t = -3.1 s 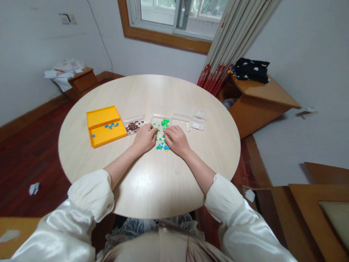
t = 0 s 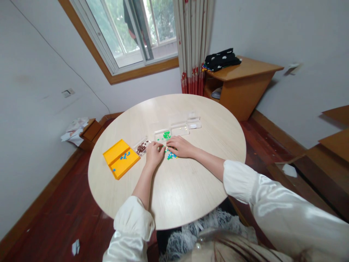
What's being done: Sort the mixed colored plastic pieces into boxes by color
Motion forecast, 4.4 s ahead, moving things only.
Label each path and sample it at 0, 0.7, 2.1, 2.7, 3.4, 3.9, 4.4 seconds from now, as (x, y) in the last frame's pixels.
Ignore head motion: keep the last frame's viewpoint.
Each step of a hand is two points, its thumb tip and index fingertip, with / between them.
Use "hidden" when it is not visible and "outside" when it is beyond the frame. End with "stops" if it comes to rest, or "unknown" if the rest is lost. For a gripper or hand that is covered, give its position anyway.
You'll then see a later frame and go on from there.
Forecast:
left hand: (164, 147)/(163, 147) (163, 146)/(163, 148) (158, 145)/(160, 146) (155, 142)/(157, 139) (156, 149)/(160, 147) (157, 150)/(160, 149) (156, 150)/(159, 150)
right hand: (168, 149)/(166, 149) (168, 150)/(167, 149) (169, 148)/(167, 149) (171, 142)/(165, 138) (171, 144)/(167, 144) stops

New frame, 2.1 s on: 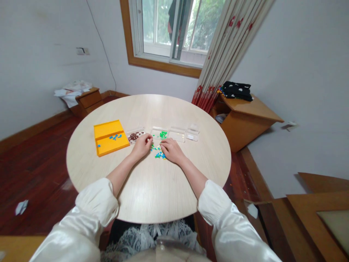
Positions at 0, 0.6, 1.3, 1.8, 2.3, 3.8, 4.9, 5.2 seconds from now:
small green plastic piece: hidden hidden hidden hidden hidden (158, 144) (169, 138) (168, 135)
left hand: (151, 139)/(153, 141) (151, 135)/(153, 133) (148, 143)/(152, 142) (149, 143)/(152, 144) (147, 144)/(150, 144) (161, 146)/(162, 144) (146, 138)/(146, 133) (145, 138)/(145, 131)
right hand: (161, 146)/(158, 147) (165, 142)/(161, 136) (164, 143)/(161, 142) (165, 143)/(161, 143) (164, 144)/(162, 144) (159, 146)/(154, 142) (170, 139)/(167, 138) (167, 140)/(166, 137)

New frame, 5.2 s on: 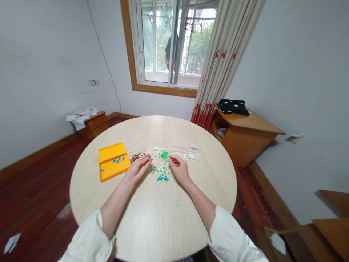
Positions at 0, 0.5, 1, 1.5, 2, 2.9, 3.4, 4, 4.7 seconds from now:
left hand: (147, 160)/(148, 154) (146, 159)/(144, 155) (145, 159)/(145, 156) (148, 159)/(147, 156) (150, 157)/(155, 156) (164, 173)/(167, 169) (166, 176)/(168, 171) (158, 168)/(161, 169) (155, 168)/(158, 169)
right hand: (169, 161)/(167, 158) (169, 160)/(168, 159) (169, 160)/(168, 160) (169, 157)/(167, 156) (165, 161)/(161, 157) (170, 158)/(168, 157) (168, 159)/(165, 153) (166, 166)/(161, 167) (165, 170)/(160, 168)

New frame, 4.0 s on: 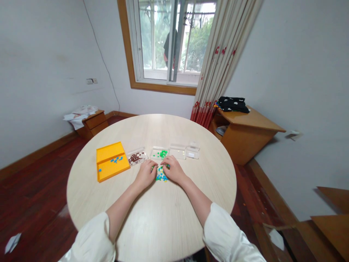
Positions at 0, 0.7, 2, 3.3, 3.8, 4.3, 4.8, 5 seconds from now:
small green plastic piece: hidden (160, 165) (166, 158) (167, 152) hidden hidden hidden hidden
small yellow plastic piece: hidden hidden hidden hidden hidden hidden (170, 161) (174, 153)
left hand: (157, 167)/(160, 168) (154, 167)/(157, 168) (150, 164)/(153, 165) stops
right hand: (165, 165)/(160, 166) (164, 168)/(159, 167) (166, 159)/(165, 158) (169, 155)/(165, 153) (173, 161)/(169, 162) (171, 161)/(170, 163) (171, 161)/(170, 163) (176, 154)/(175, 155)

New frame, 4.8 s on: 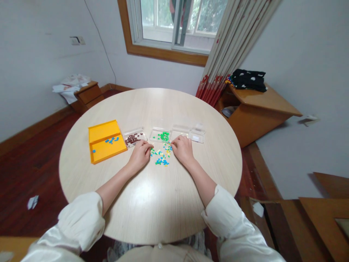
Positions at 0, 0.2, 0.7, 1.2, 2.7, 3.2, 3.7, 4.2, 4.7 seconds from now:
small yellow plastic piece: (171, 144) (177, 136) (199, 131) (199, 140) stops
left hand: (149, 148)/(154, 149) (150, 148)/(154, 149) (151, 148)/(153, 149) (151, 147)/(152, 148) (158, 158)/(164, 156) (157, 157)/(164, 156) (157, 156)/(160, 158) (159, 152)/(160, 153) (162, 153)/(158, 152)
right hand: (172, 144)/(171, 146) (178, 137)/(177, 137) (200, 132)/(197, 133) (178, 137)/(174, 138) (203, 132)/(201, 131) (202, 133)/(199, 130) (199, 133)/(196, 130) (167, 147)/(163, 145) (160, 154)/(160, 155)

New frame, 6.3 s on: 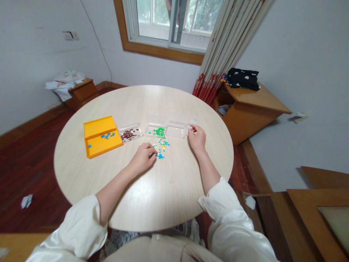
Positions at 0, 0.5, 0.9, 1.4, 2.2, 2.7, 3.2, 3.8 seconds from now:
left hand: (155, 154)/(158, 155) (156, 155)/(160, 155) (152, 153)/(157, 154) (149, 153)/(155, 154) (150, 152)/(154, 154) (150, 154)/(154, 155) (151, 155)/(154, 157) (152, 144)/(150, 152)
right hand: (191, 130)/(189, 126) (190, 130)/(187, 126) (189, 131)/(187, 126) (187, 131)/(185, 127) (186, 131)/(184, 128) (184, 132)/(183, 128) (185, 132)/(183, 128) (162, 141)/(157, 140)

